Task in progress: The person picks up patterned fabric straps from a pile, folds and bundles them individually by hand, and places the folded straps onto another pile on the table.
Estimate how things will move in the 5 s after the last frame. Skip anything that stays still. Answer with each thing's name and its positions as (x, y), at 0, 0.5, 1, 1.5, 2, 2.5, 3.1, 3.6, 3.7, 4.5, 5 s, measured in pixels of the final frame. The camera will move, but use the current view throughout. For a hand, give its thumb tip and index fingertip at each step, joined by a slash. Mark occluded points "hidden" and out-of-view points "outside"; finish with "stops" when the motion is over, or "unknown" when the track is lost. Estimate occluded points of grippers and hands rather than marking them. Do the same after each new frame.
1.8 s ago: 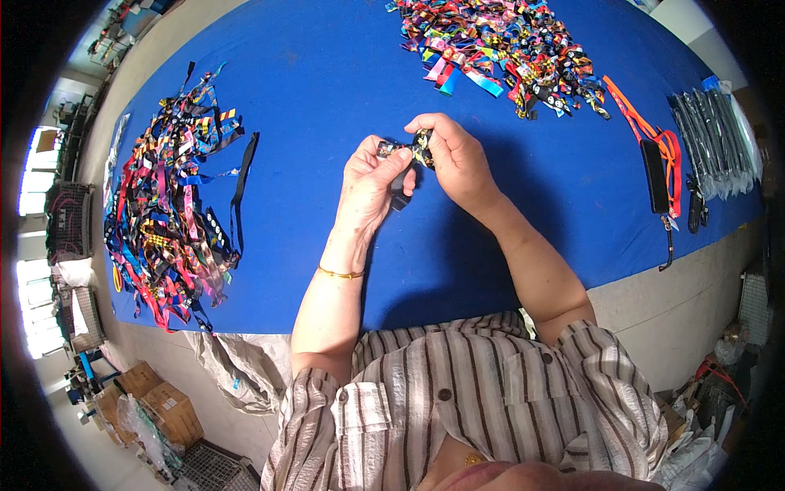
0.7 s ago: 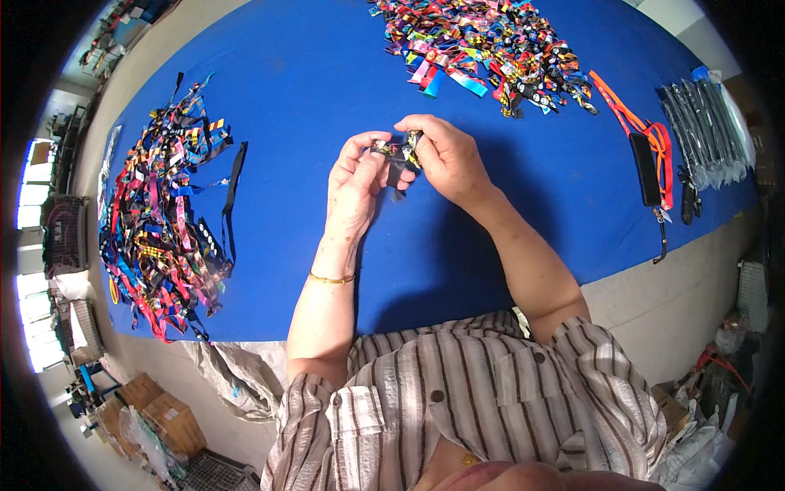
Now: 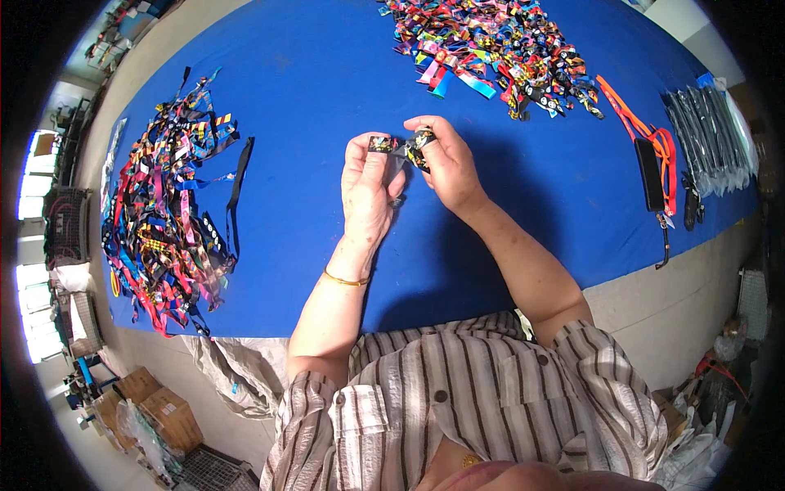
black floral-patterned strap: (402, 147) (405, 147) (400, 146) (393, 137) (395, 149) (405, 141) (386, 145) (408, 156) (408, 156) (426, 175) (419, 160)
left hand: (380, 144)/(384, 139) (381, 144)/(397, 135) (372, 141)/(394, 136) (371, 142)/(387, 129) (394, 147)/(392, 135) (395, 147)/(378, 125) (391, 145)/(396, 142) (399, 149)/(404, 158) (397, 148)/(404, 157) (419, 169)/(422, 176) (403, 156)/(409, 159)
right hand: (425, 136)/(413, 128) (427, 136)/(405, 134) (423, 138)/(407, 138) (410, 146)/(413, 146) (410, 143)/(411, 147) (422, 130)/(422, 139) (421, 134)/(411, 134) (418, 140)/(413, 140) (418, 140)/(414, 139) (416, 151)/(419, 152) (430, 137)/(424, 126)

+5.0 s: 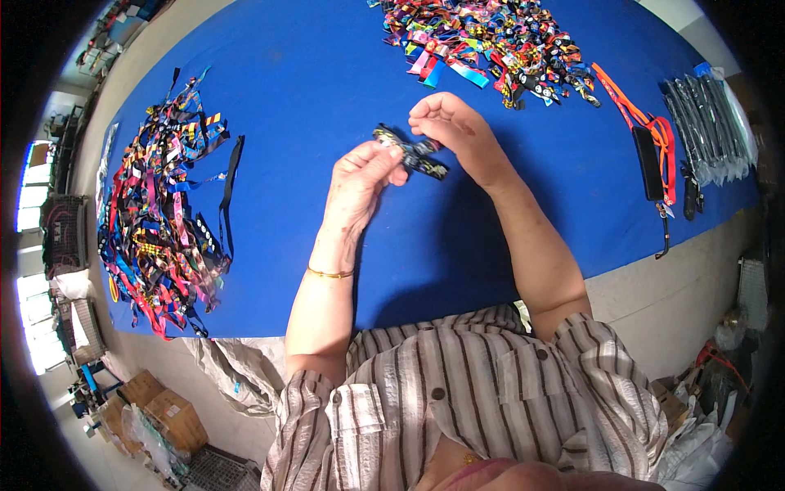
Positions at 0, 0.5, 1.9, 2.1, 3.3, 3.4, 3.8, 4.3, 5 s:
black floral-patterned strap: (411, 152) (398, 136) (388, 146) (390, 141) (396, 145) (397, 144) (374, 141) (368, 142) (387, 145)
left hand: (395, 149)/(401, 152) (390, 141)/(395, 144) (364, 137)/(382, 145) (358, 135)/(381, 139) (367, 146)/(395, 134) (375, 145)/(398, 134) (375, 141)/(378, 139) (363, 141)/(366, 140) (390, 148)/(386, 151)
right hand: (422, 128)/(416, 117) (419, 131)/(405, 123) (412, 138)/(399, 126) (410, 131)/(399, 126) (417, 125)/(398, 135) (415, 125)/(399, 135) (401, 144)/(400, 133) (400, 147)/(409, 146) (406, 140)/(409, 143)

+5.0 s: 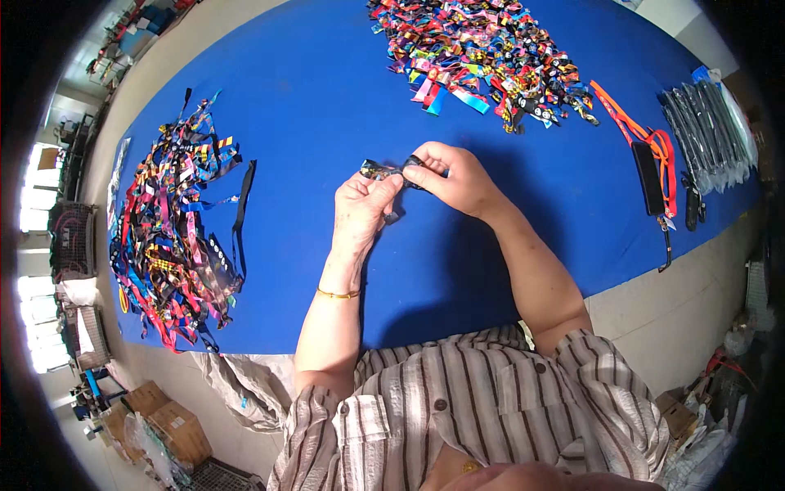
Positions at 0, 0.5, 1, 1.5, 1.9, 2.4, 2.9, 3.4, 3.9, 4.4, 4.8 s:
black floral-patterned strap: (392, 173) (408, 173) (456, 129) (455, 101) (454, 100) (454, 94) (446, 94) (449, 102) (440, 113) (445, 101) (444, 101)
left hand: (395, 175)/(392, 179) (401, 178)/(399, 182) (415, 188)/(411, 176) (415, 191)/(412, 179) stops
right hand: (410, 168)/(413, 171) (418, 175)/(420, 170) (472, 127)/(474, 121) (469, 101)/(470, 94) (473, 100)/(468, 91) (468, 93)/(456, 80) (461, 95)/(442, 77) (456, 119)/(451, 105) (437, 130)/(435, 114) (459, 99)/(457, 87) (458, 96)/(460, 92)

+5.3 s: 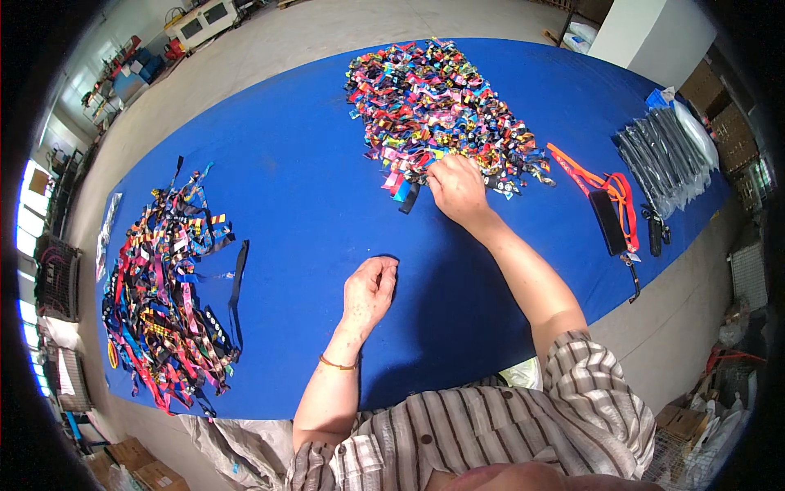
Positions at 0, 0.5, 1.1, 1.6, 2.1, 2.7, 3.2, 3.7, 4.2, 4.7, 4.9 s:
black floral-patterned strap: (418, 180) (418, 181) (416, 187) (422, 181) (388, 252) (378, 267) (384, 270) (393, 271) (386, 268) (385, 261) (385, 259)
left hand: (391, 268)/(392, 262) (391, 267)/(393, 262) (390, 269)/(391, 264) (391, 267)/(391, 262) (376, 256)/(347, 222) (384, 264)/(383, 254) (392, 267)/(386, 259) (402, 271)/(396, 261) (381, 255)/(385, 259) (378, 257)/(378, 257) (376, 257)/(373, 255)
right hand: (432, 178)/(435, 175) (426, 188)/(431, 180) (421, 207)/(423, 203) (438, 178)/(439, 171) (405, 243)/(407, 241) (390, 259)/(387, 253) (396, 257)/(393, 249) (390, 260)/(396, 256) (394, 260)/(394, 260) (391, 248)/(397, 247) (391, 246)/(395, 243)

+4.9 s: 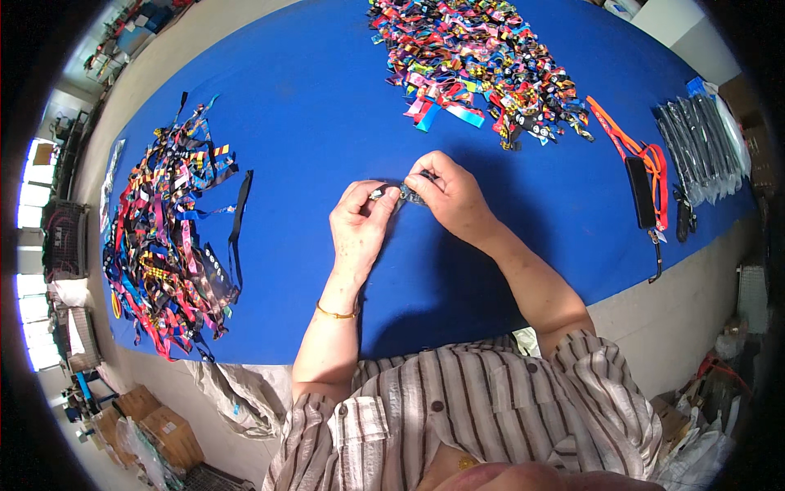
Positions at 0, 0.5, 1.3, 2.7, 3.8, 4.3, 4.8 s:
black floral-patterned strap: (404, 194) (399, 193) (404, 195) (420, 186) (444, 108) (459, 113) (459, 113)
left hand: (393, 191)/(391, 188) (383, 185)/(388, 190) (408, 198)/(405, 192) (412, 202)/(407, 188) (408, 199)/(407, 191) (406, 198)/(407, 191) (394, 199)/(396, 197)
right hand: (411, 179)/(416, 177) (415, 177)/(420, 173) (416, 185)/(419, 184) (439, 190)/(437, 181) (456, 104)/(457, 100) (474, 95)/(478, 93) (673, 375)/(708, 370)

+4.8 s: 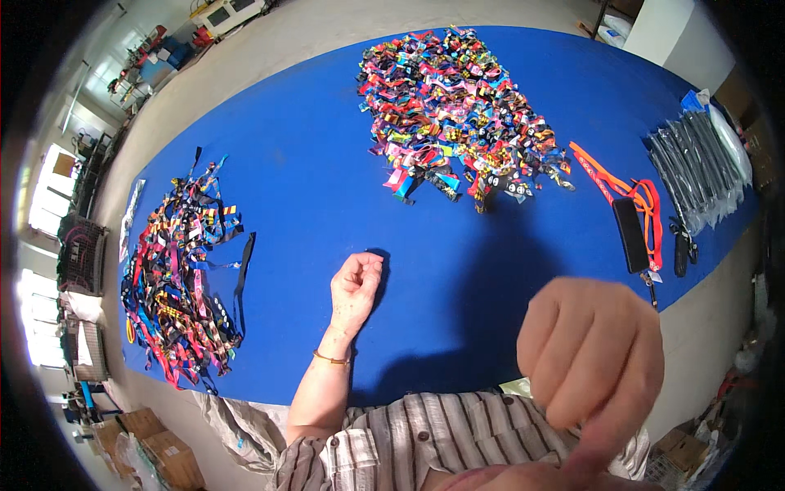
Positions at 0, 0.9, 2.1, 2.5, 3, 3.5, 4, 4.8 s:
beige and brown patterned strap: hidden hidden hidden hidden hidden hidden (204, 319) (231, 284)
left hand: (379, 263)/(381, 261) (378, 264)/(380, 261) (391, 256)/(392, 255) (388, 257)/(390, 256) (388, 257)/(389, 256) (236, 298)/(233, 295) (221, 324)/(212, 324) (275, 279)/(269, 276)
right hand: (582, 455)/(594, 468) (652, 393)/(631, 409) (627, 448)/(618, 431) (599, 478)/(590, 464) (603, 471)/(591, 466) (602, 476)/(589, 469) (603, 478)/(589, 471) (620, 462)/(628, 446)

